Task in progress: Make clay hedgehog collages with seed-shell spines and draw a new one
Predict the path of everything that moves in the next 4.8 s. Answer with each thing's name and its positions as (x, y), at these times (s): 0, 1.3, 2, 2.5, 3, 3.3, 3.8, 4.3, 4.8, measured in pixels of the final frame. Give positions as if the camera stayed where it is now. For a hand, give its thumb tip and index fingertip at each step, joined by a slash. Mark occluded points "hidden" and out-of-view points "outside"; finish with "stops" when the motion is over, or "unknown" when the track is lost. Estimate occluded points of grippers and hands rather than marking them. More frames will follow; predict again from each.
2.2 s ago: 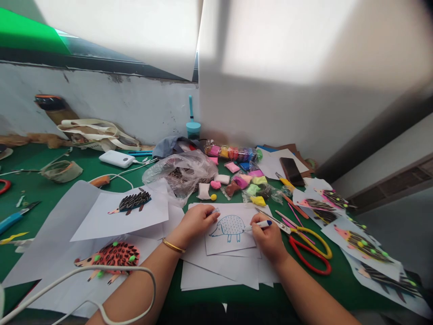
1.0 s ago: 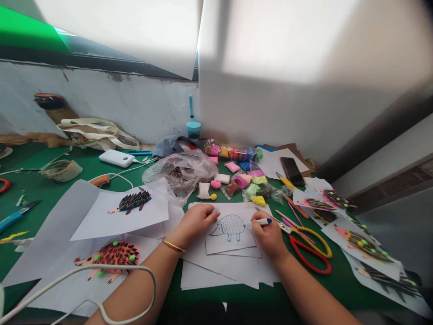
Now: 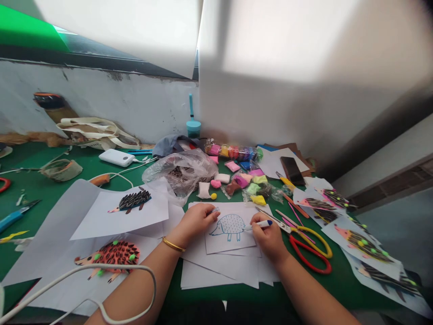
white marker with blue end: (258, 225) (244, 219) (245, 217) (245, 216) (243, 207) (239, 197) (238, 198) (239, 200) (234, 199)
left hand: (219, 213)/(213, 221) (229, 226)/(221, 227) (234, 227)/(224, 226) (226, 218)/(222, 223) (220, 209)/(220, 204) (211, 203)/(212, 200) (206, 213)/(205, 214) (193, 220)/(204, 216) (199, 215)/(208, 214)
right hand: (254, 223)/(253, 228) (246, 220)/(244, 218) (245, 217)/(244, 215) (244, 218)/(243, 215) (255, 205)/(249, 204) (248, 200)/(240, 197) (247, 201)/(243, 200) (248, 203)/(242, 202) (245, 202)/(238, 195)

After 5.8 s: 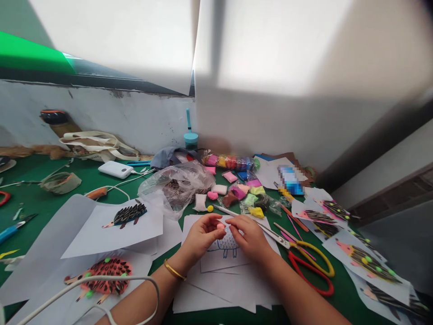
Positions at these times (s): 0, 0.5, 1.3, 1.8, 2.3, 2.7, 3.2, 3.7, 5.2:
stack of white paper sheets: (223, 282) (223, 282) (223, 282) (223, 282) (223, 282) (223, 282) (219, 286) (230, 277) (228, 274)
small piece of salmon-pink clay: (221, 227) (226, 232) (224, 233) (217, 224) (217, 223) (213, 221) (212, 219) (212, 221) (225, 232)
left hand: (226, 230)/(222, 220) (227, 233)/(229, 233) (226, 235)/(228, 227) (217, 220)/(218, 223) (217, 219)/(218, 223) (213, 216)/(215, 220) (212, 215)/(214, 219) (213, 217)/(214, 220) (227, 234)/(228, 234)
right hand: (231, 227)/(224, 224) (226, 236)/(224, 235) (225, 236)/(224, 239) (239, 219)/(237, 217) (244, 209)/(242, 209) (243, 226)/(240, 227) (245, 309)/(230, 244) (254, 270)/(237, 235) (225, 237)/(222, 236)

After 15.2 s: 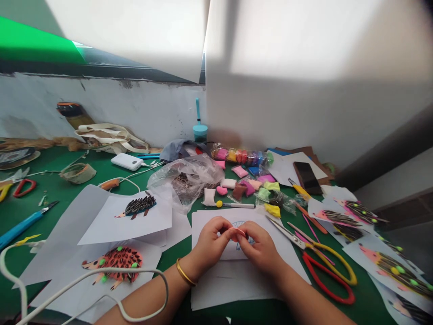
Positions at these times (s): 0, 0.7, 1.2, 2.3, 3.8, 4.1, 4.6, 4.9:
small piece of salmon-pink clay: (239, 232) (236, 234) (235, 233) (238, 230) (238, 236) (238, 234) (238, 229) (245, 221)
left hand: (237, 229)/(233, 235) (235, 230)/(232, 236) (236, 230)/(233, 236) (239, 231)/(236, 234) (234, 230)/(234, 234) (238, 231)/(236, 236) (227, 221)/(228, 220) (225, 223)/(226, 215)
right hand: (238, 234)/(236, 242) (236, 237)/(234, 243) (237, 235)/(234, 242) (239, 231)/(237, 239) (236, 237)/(236, 245) (236, 235)/(236, 244) (241, 228)/(237, 234) (248, 220)/(240, 220)

